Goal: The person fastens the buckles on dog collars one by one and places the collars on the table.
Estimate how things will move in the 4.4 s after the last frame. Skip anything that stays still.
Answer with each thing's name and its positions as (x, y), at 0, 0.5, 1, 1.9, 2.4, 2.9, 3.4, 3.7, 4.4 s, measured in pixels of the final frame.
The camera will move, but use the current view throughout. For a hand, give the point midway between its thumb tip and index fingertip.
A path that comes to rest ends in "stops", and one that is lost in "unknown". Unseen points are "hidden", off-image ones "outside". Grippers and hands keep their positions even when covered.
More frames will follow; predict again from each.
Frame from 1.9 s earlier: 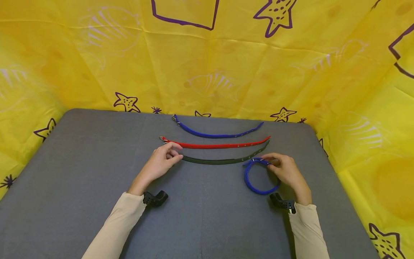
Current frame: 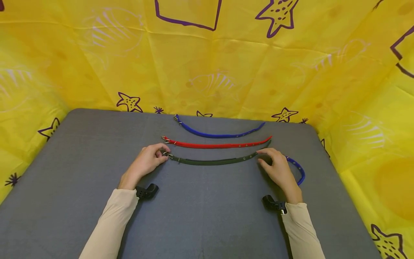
left hand: (165, 156) (163, 155) (158, 152) (157, 147) (156, 146) (160, 147) (165, 147) (166, 146) (174, 148)
right hand: (257, 157) (251, 161) (255, 162) (256, 162) (264, 160) (269, 153) (272, 143) (265, 143) (258, 146)

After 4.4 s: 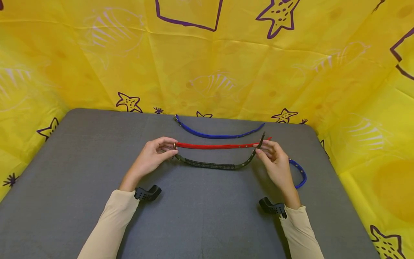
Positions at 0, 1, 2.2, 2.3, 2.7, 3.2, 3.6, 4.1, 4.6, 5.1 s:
dark green dog collar: (220, 166) (219, 180) (217, 190) stops
left hand: (174, 148) (188, 154) (202, 165) (203, 166) (204, 168) (204, 171) (208, 173) stops
right hand: (258, 147) (244, 153) (219, 171) (219, 170) (217, 172) (217, 174) (216, 174) (213, 177) (216, 181) (216, 180)

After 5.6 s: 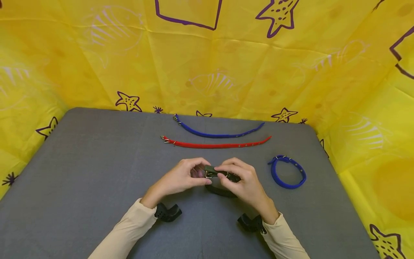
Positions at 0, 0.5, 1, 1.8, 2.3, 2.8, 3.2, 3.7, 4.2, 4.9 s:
left hand: (210, 179) (209, 175) (211, 176) (210, 173) (199, 164) (195, 164) (199, 174) (199, 176) (201, 176) (202, 175)

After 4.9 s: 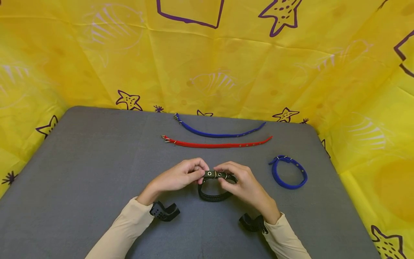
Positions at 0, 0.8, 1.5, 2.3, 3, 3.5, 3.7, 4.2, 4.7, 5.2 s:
dark green dog collar: (215, 186) (216, 186) (217, 184) (219, 183) (214, 178) (208, 178) (207, 181) (205, 183) stops
left hand: (203, 175) (207, 177) (203, 174) (209, 176) (213, 174) (212, 172) (211, 173) (211, 174) (212, 174) (210, 169)

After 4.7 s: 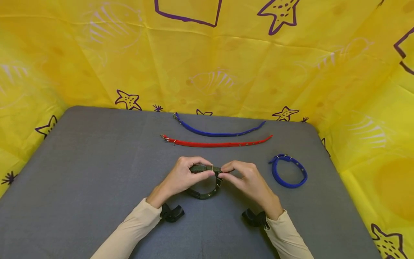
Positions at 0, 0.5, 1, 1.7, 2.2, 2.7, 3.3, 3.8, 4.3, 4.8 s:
dark green dog collar: (204, 182) (202, 180) (204, 181) (225, 181) (243, 176) (247, 176) (253, 175) stops
left hand: (211, 173) (209, 168) (210, 168) (209, 170) (204, 167) (199, 162) (185, 153) (168, 142) (163, 137) (163, 144)
right hand: (217, 177) (215, 176) (214, 175) (224, 166) (239, 160) (248, 163) (253, 160) (255, 146) (260, 143) (262, 147)

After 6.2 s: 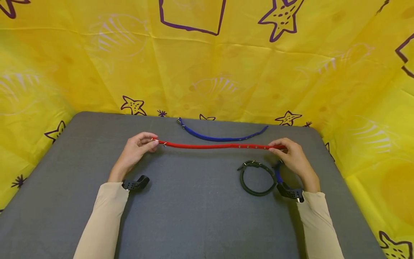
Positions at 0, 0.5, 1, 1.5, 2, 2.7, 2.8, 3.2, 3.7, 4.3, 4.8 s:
red dog collar: (215, 146) (214, 158) (216, 169) (217, 169) (217, 170) (217, 172) stops
left hand: (154, 141) (155, 137) (164, 140) (171, 139) (177, 142) (189, 146) (190, 147) (195, 146) (203, 153) (204, 156) (204, 157)
right hand: (268, 149) (263, 154) (258, 149) (255, 140) (246, 145) (234, 150) (232, 152) (225, 157) (221, 160) (219, 162) (218, 163)

